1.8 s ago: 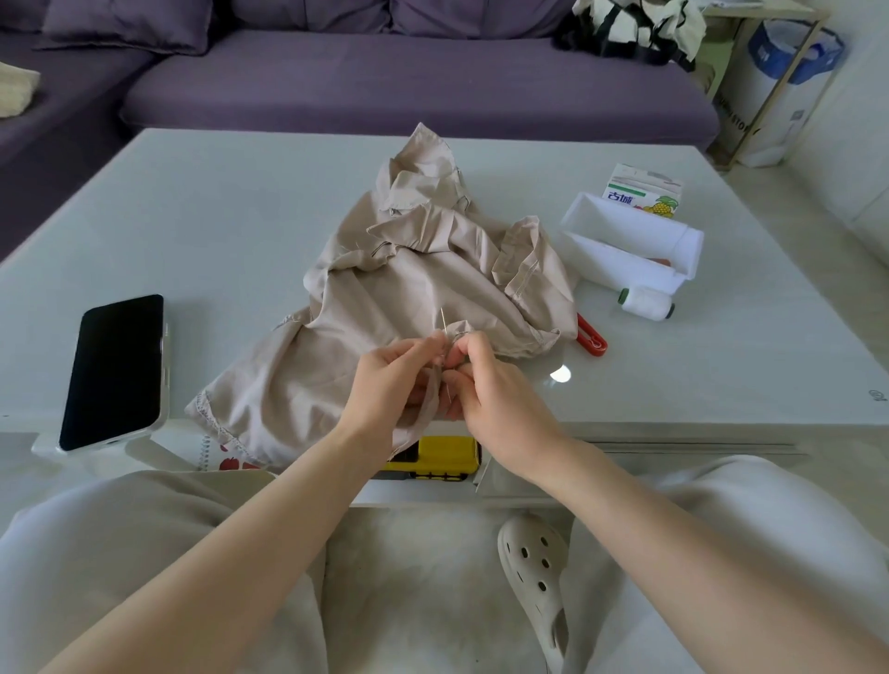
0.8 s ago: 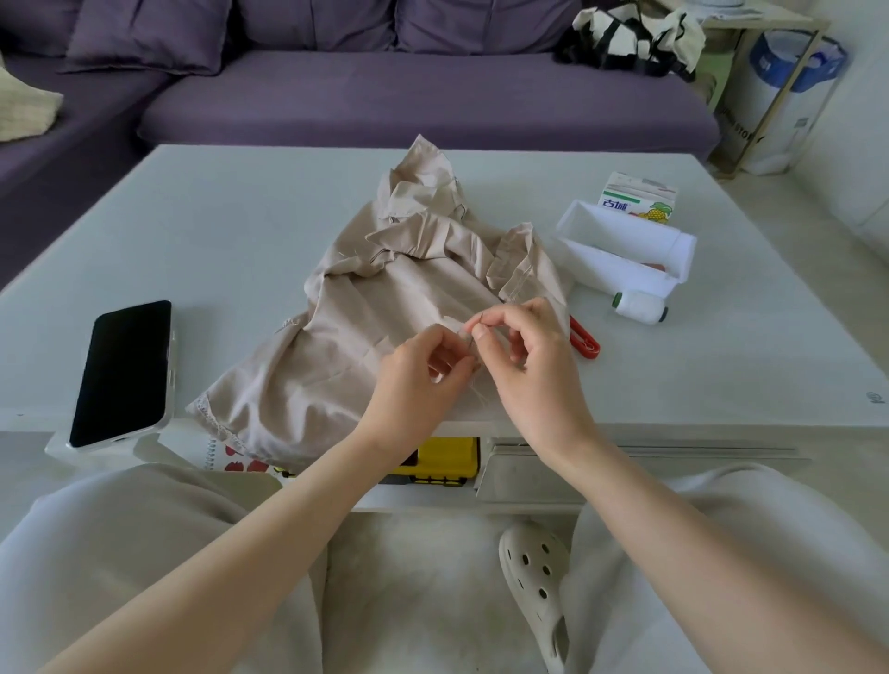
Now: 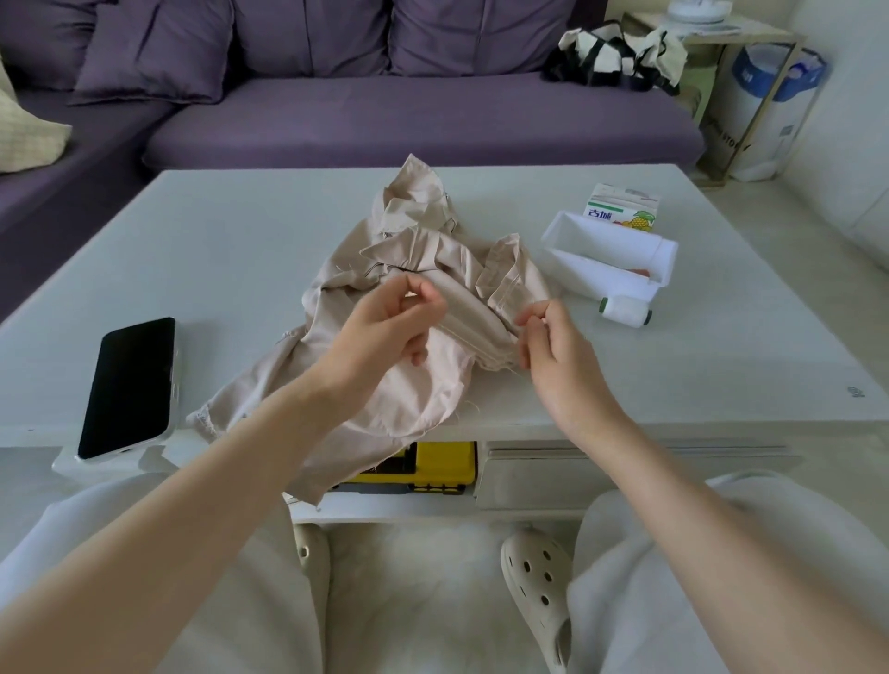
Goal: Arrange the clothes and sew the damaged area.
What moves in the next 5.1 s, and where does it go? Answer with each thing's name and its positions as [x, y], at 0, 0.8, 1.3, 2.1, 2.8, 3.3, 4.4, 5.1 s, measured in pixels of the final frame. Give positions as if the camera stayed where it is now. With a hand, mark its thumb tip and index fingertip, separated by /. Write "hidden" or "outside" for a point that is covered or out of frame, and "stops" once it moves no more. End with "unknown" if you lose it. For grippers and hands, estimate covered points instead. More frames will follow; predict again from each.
beige shirt: [410, 313] [392, 317] [379, 309] [372, 307] [368, 318] [361, 311] [358, 286] [356, 283]
sewing needle with white thread: [520, 322] [489, 335] [465, 335] [511, 358] [426, 374] [465, 361] [457, 345] [425, 350]
left hand: [439, 304]/[438, 309] [416, 366]/[416, 405] [402, 336]/[402, 372] [476, 394]/[470, 413] [340, 367]/[358, 359] [329, 381]/[343, 379] [422, 407]/[412, 378] [426, 383]/[424, 385]
right hand: [532, 316]/[513, 324] [499, 325]/[483, 334] [474, 314]/[458, 329] [538, 330]/[518, 337] [428, 394]/[429, 375] [473, 369]/[477, 370] [472, 314]/[451, 319] [428, 347]/[425, 369]

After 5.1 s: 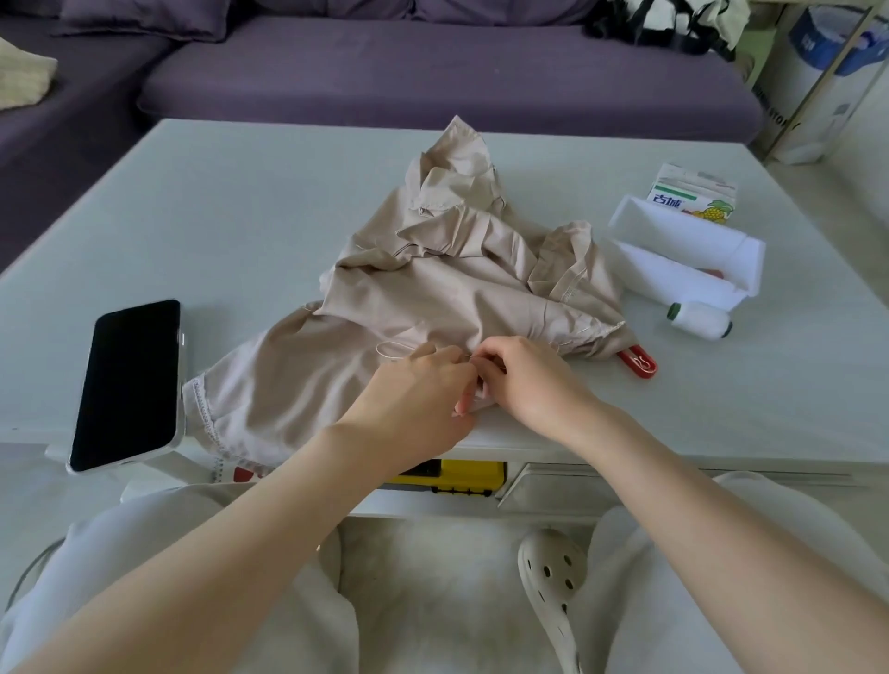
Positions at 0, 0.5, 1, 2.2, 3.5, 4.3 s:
beige shirt: [424, 295] [432, 294] [428, 305] [437, 295] [415, 311] [429, 319]
sewing needle with white thread: [472, 357] hidden hidden [556, 301] [464, 364] [490, 386]
left hand: [474, 397]/[472, 400] [432, 366]/[451, 380] [444, 427]/[433, 422] [495, 309]/[502, 347] [423, 474]/[438, 438] [395, 440]/[428, 448]
right hand: [475, 354]/[471, 378] [481, 359]/[483, 385] [479, 360]/[472, 378] [573, 289]/[560, 283] [481, 383]/[459, 386] [495, 413]/[475, 418]

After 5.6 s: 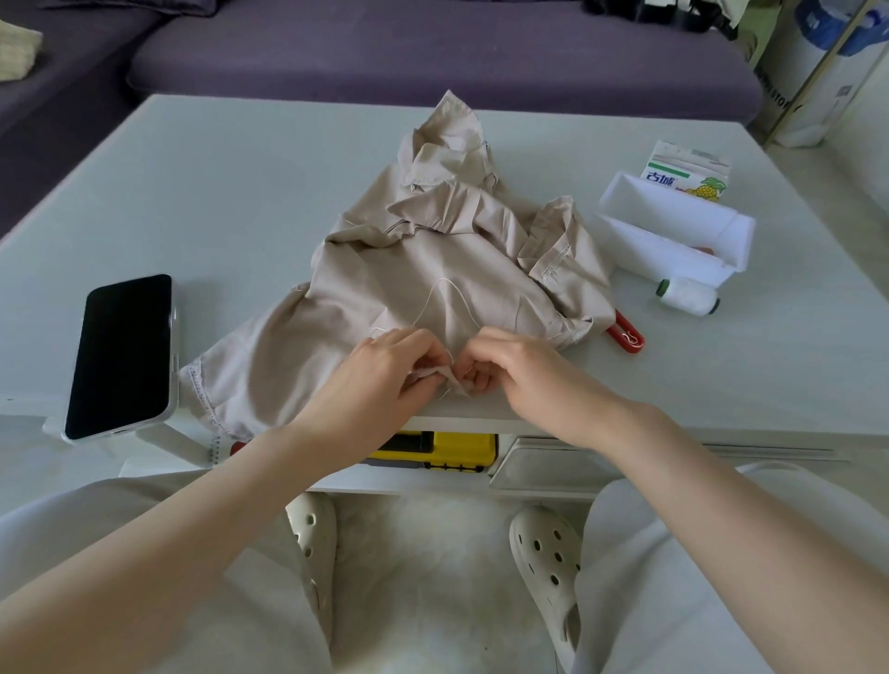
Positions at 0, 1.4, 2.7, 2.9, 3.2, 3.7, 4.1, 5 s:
beige shirt: [414, 275] [415, 276] [416, 308] stops
sewing needle with white thread: [456, 364] [441, 349] [594, 471] [590, 486] [597, 523] [568, 497] [584, 439] [566, 420]
left hand: [440, 373]/[446, 372] [442, 351]/[447, 354] [504, 522]/[517, 527] [434, 440]/[445, 437] [490, 580]/[490, 566] [424, 564]/[437, 528] [389, 592]/[395, 599] [450, 533]/[470, 501]
right hand: [500, 365]/[456, 381] [455, 368]/[445, 369] [600, 390]/[584, 419] [602, 431]/[590, 465] [593, 469]/[585, 509] [574, 454]/[559, 486] [598, 410]/[585, 439] [573, 394]/[559, 412]

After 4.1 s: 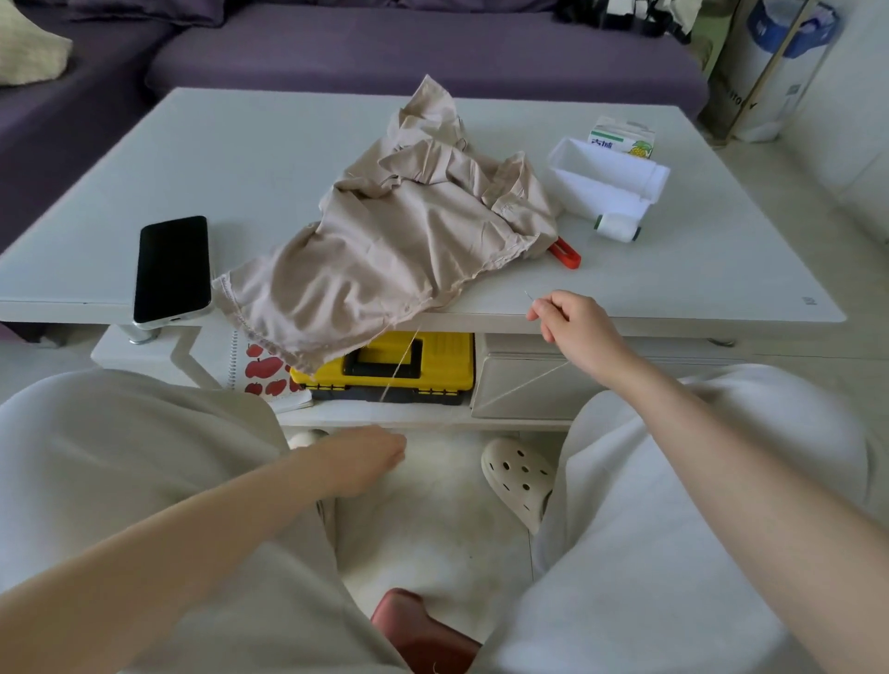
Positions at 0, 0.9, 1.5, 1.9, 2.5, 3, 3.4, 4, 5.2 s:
beige shirt: [403, 229] [403, 229] [398, 228] [395, 221] [397, 212] [398, 204] stops
sewing needle with white thread: [531, 322] [518, 311] [435, 293] [437, 287] [444, 270] [451, 227] [427, 263] [421, 269] [422, 253]
left hand: [384, 454]/[389, 460] [431, 405]/[447, 384] [385, 328]/[397, 310] [380, 309]/[379, 308] [383, 263]/[397, 264] [406, 270]/[401, 282] [401, 261]/[399, 275] [406, 263]/[404, 277] [403, 250]/[408, 246]
right hand: [539, 297]/[530, 320] [521, 289]/[513, 306] [438, 316]/[439, 289] [433, 304]/[447, 301] [440, 270]/[446, 278] [468, 233]/[446, 239] [434, 265]/[436, 272] [433, 272]/[432, 273] [430, 259]/[423, 259]

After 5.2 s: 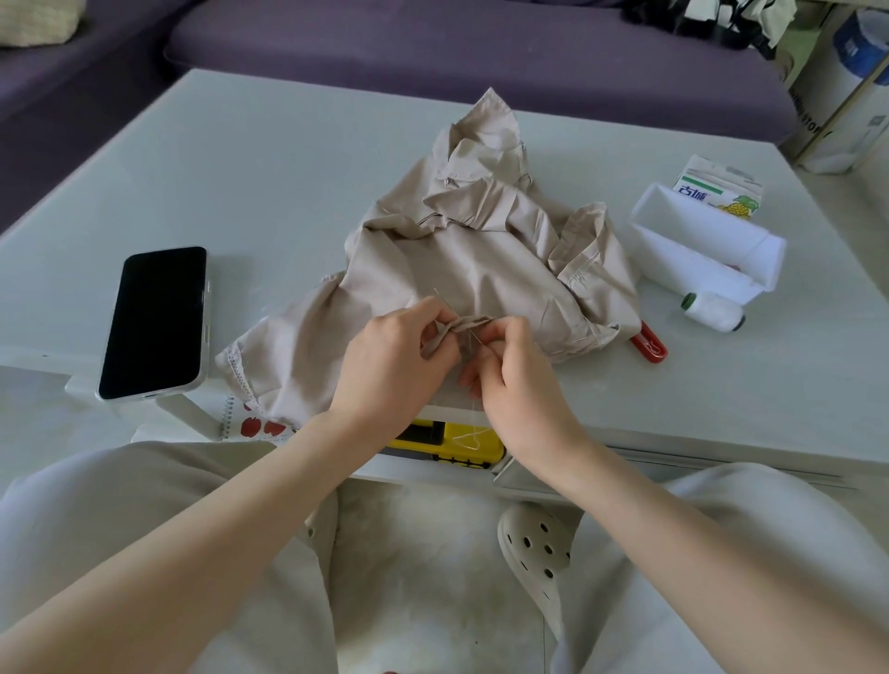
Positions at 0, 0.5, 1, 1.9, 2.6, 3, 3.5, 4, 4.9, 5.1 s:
sewing needle with white thread: [472, 338] [472, 333] [474, 313] [509, 320] [539, 321] [585, 287] [500, 339] [536, 325] [501, 351] [546, 321]
left hand: [448, 333]/[456, 329] [465, 312]/[458, 352] [461, 319]/[465, 337] [470, 370]/[482, 370] [445, 298]/[449, 325] [470, 356]/[469, 369] [491, 376]/[484, 388] [481, 364]/[477, 376] [494, 356]/[498, 366] [490, 352]/[490, 365]
right hand: [481, 344]/[474, 346] [474, 341]/[471, 346] [486, 312]/[478, 305] [522, 291]/[522, 296] [515, 344]/[510, 362] [584, 303]/[570, 313] [504, 337]/[492, 350] [543, 302]/[530, 316] [504, 330]/[494, 344] [561, 300]/[545, 307]

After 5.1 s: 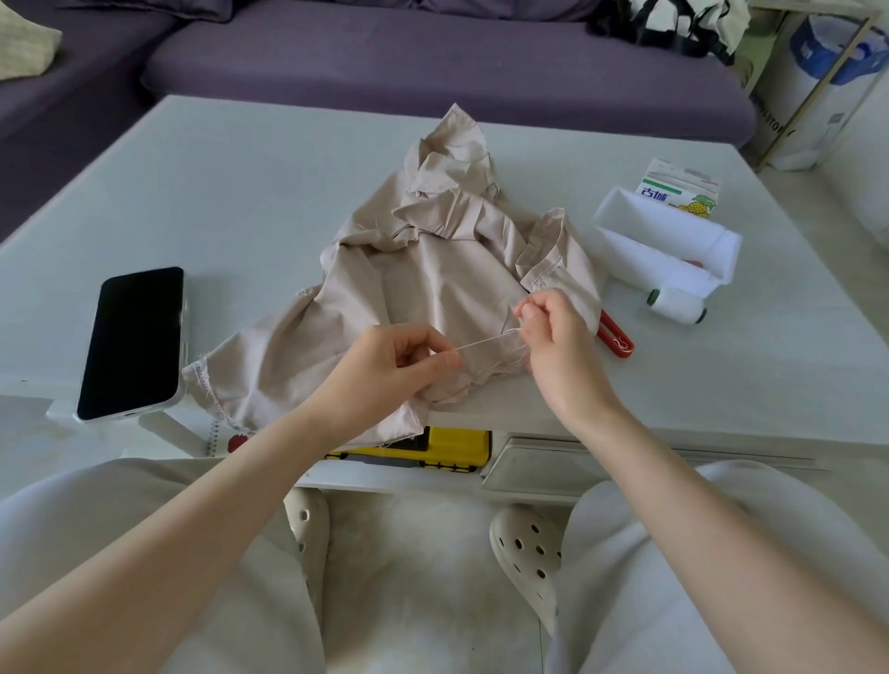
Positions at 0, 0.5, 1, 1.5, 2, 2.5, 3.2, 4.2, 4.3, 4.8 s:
sewing needle with white thread: [514, 322] [538, 326] [500, 332] [453, 355] [476, 330] [475, 329] [453, 344] [436, 354] [433, 355] [432, 365]
left hand: [460, 354]/[460, 367] [460, 336]/[467, 349] [401, 309]/[405, 321] [398, 311]/[408, 325] [456, 350]/[420, 354] [422, 358]/[433, 355] [422, 357]/[414, 355] [404, 352]/[405, 355] [406, 355]/[407, 358] [419, 366]/[425, 370]
right hand: [527, 302]/[512, 310] [572, 315]/[550, 317] [518, 324]/[508, 331] [442, 400]/[441, 381] [483, 344]/[485, 344] [470, 329]/[484, 337] [445, 361]/[463, 367] [462, 351]/[437, 358] [461, 353]/[436, 361] [460, 373]/[432, 387]

